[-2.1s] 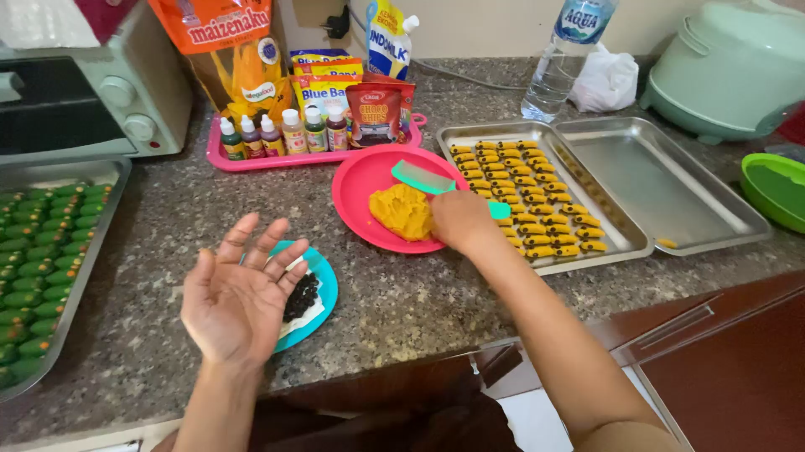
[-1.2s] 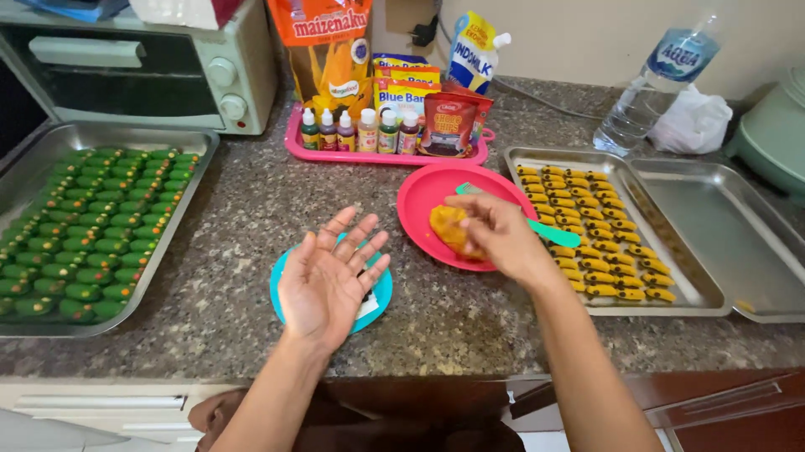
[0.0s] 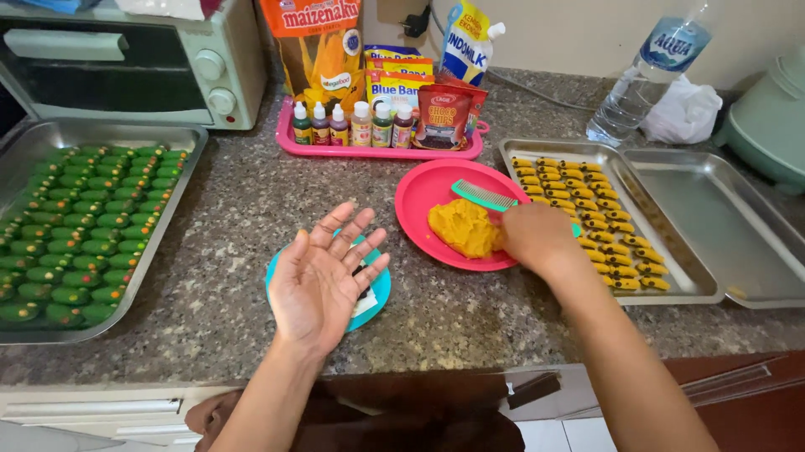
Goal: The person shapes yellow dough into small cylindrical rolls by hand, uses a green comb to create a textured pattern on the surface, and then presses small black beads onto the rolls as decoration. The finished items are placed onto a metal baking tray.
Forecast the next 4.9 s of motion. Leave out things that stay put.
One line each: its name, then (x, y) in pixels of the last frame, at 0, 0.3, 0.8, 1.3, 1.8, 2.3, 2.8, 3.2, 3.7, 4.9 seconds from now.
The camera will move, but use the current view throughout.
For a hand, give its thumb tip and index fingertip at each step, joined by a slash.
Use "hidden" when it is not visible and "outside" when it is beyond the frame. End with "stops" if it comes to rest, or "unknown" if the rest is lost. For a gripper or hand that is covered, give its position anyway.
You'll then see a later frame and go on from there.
small yellow dough piece: hidden (470, 216) (342, 267) (348, 271) (346, 265) (336, 266) hidden hidden hidden hidden
left hand: (299, 230)/(350, 205) (309, 231)/(358, 208) (312, 241)/(365, 217) (350, 246)/(356, 211) (298, 234)/(355, 208) (300, 232)/(346, 204) (279, 243)/(332, 211) (300, 242)/(372, 208) (307, 255)/(366, 212) (327, 243)/(367, 219)
right hand: (501, 237)/(516, 232) (466, 225)/(464, 209) (350, 271)/(342, 258) (422, 239)/(425, 221) (428, 258)/(421, 230) (333, 280)/(346, 259) (314, 311)/(241, 243) (316, 276)/(266, 186) (340, 351)/(255, 263) (298, 245)/(288, 172)

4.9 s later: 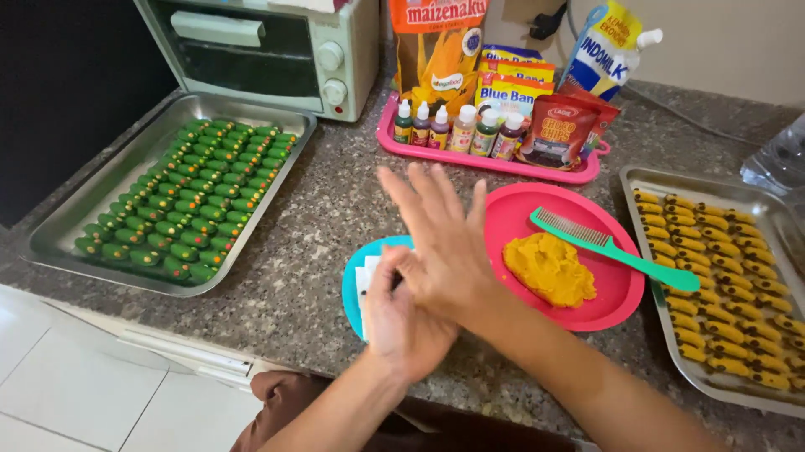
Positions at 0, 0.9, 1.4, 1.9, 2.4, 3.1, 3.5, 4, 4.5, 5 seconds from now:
green comb: (610, 249) (610, 249) (610, 249) (614, 251) (561, 253) (495, 263) (491, 260) (512, 274) (530, 282) (535, 304)
small yellow dough piece: hidden (494, 175) (577, 201) (570, 195) (528, 184) (438, 254) (437, 260) (452, 265) (469, 271) (488, 278)
left hand: (409, 251)/(455, 233) (323, 223)/(389, 196) (353, 231)/(418, 208) (370, 235)/(430, 217) (433, 246)/(439, 223) (422, 248)/(445, 225) (418, 251)/(437, 227) (451, 264)/(462, 243) (444, 271)/(472, 253) (472, 282)/(479, 266)
right hand: (382, 251)/(385, 172) (485, 187)/(486, 168) (578, 196)/(589, 192) (570, 198)/(581, 197) (527, 195)/(525, 181) (440, 266)/(432, 241) (443, 266)/(432, 256) (457, 250)/(439, 207) (448, 274)/(445, 191) (485, 252)/(490, 164)

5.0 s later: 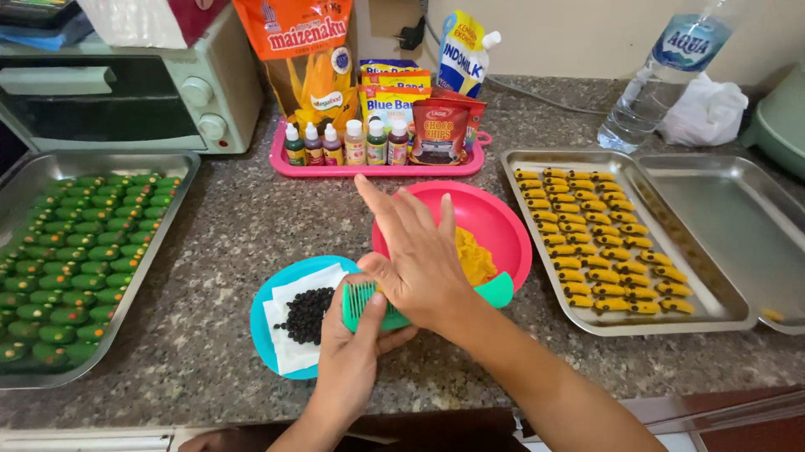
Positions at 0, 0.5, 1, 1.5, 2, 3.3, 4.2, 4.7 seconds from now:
green comb: (424, 303) (381, 272) (440, 233) (483, 233) stops
small yellow dough piece: (379, 289) (319, 276) (389, 208) (440, 198) (300, 311) (274, 300) (285, 316) (237, 305)
small black bead: hidden hidden hidden hidden hidden (335, 274) (283, 277) (252, 280)
left hand: (376, 294)/(383, 276) (327, 270)/(337, 256) (309, 264)/(314, 238) (284, 264)/(294, 233) (312, 267)/(333, 231) (276, 254)/(306, 220) (293, 267)/(329, 233) (224, 260)/(262, 215)
right hand: (363, 266)/(362, 179) (348, 279)/(336, 261) (410, 204)/(407, 199) (451, 192)/(449, 190) (320, 294)/(314, 274) (340, 278)/(333, 272) (318, 311)/(295, 287) (365, 299)/(368, 291)

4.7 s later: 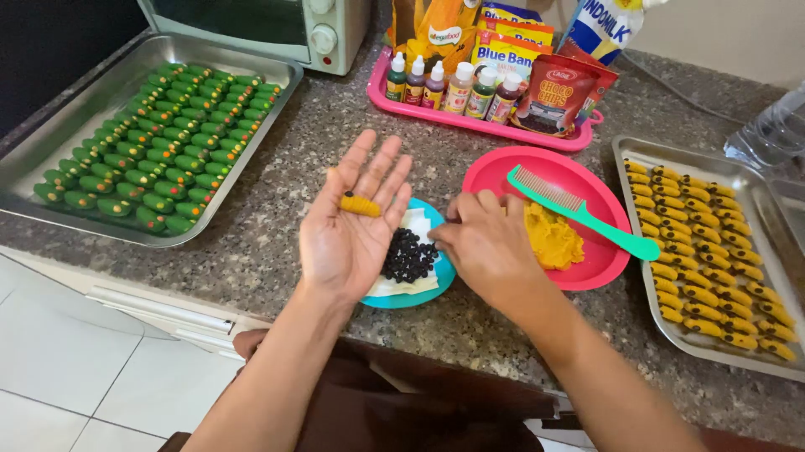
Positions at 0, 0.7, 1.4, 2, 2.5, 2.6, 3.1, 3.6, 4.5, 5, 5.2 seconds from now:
small yellow dough piece: (361, 206) (392, 221) (419, 234) (457, 216) outside outside outside outside stops
small black bead: (348, 195) (383, 209) (405, 213) (427, 218) hidden hidden hidden hidden hidden hidden hidden
small black bead: hidden (417, 234) (424, 219) (432, 206) hidden hidden hidden hidden hidden hidden hidden
left hand: (330, 167)/(371, 133) (371, 184)/(405, 151) (407, 206)/(435, 172) (372, 199)/(423, 166) (356, 199)/(396, 172) (360, 202)/(393, 173) (344, 185)/(391, 161) (354, 191)/(408, 172) (356, 189)/(406, 168) (368, 191)/(420, 173) (369, 191)/(422, 175)
right hand: (438, 247)/(442, 241) (421, 238)/(423, 228) (408, 239)/(420, 225) (438, 226)/(442, 207) outside outside outside (646, 274)/(646, 258) (569, 247)/(573, 244) (566, 233)/(569, 230) (565, 258)/(571, 229)

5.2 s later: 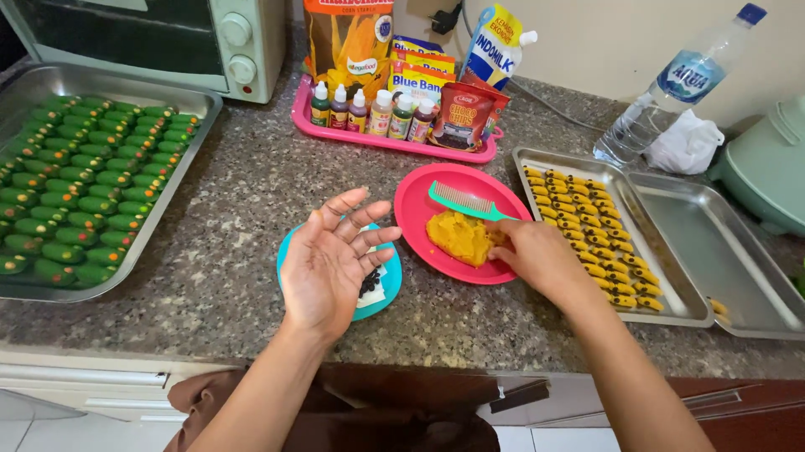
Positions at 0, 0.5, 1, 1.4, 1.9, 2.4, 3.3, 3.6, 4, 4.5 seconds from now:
small yellow dough piece: (494, 236) (495, 213) (420, 230) hidden hidden hidden hidden (370, 250) (330, 233) (326, 233)
left hand: (317, 216)/(363, 195) (327, 221)/(374, 203) (413, 195)/(446, 183) (389, 240)/(420, 200) (357, 218)/(412, 173) (311, 204)/(351, 161) (325, 185)/(385, 167) (323, 202)/(385, 192) (278, 189)/(342, 168) (274, 186)/(335, 162)
right hand: (492, 255)/(492, 230) (499, 227)/(491, 205) (423, 241)/(424, 225) (426, 287)/(354, 202) (376, 244)/(302, 155) (356, 257)/(279, 181) (336, 233)/(315, 156) (344, 191)/(342, 139) (381, 200)/(379, 197) (442, 228)/(440, 203)

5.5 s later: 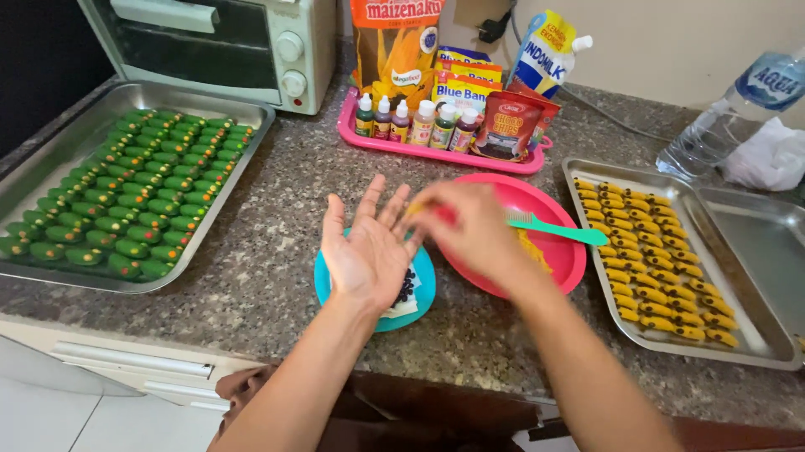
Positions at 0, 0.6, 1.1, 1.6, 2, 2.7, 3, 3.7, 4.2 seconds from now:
green comb: (536, 225) (534, 218) (480, 233) (448, 213) (452, 218) (479, 253) (467, 237) (451, 223) (530, 219)
small yellow dough piece: (416, 207) (502, 181) (444, 182) (416, 214) (429, 221) (453, 238) (437, 223) (413, 197) (496, 185)
left hand: (329, 196)/(384, 176) (357, 197)/(402, 180) (413, 213)/(428, 200) (383, 200)/(400, 181) (407, 211)/(412, 187) (435, 231)/(447, 226) (417, 220)/(430, 204) (392, 202)/(408, 197) (369, 198)/(382, 177)
right hand: (409, 218)/(408, 207) (498, 182)/(507, 183) (440, 186)/(446, 178) (415, 218)/(418, 205) (432, 202)/(419, 173) (439, 190)/(453, 130) (446, 192)/(443, 171) (419, 214)/(411, 191) (498, 189)/(497, 192)

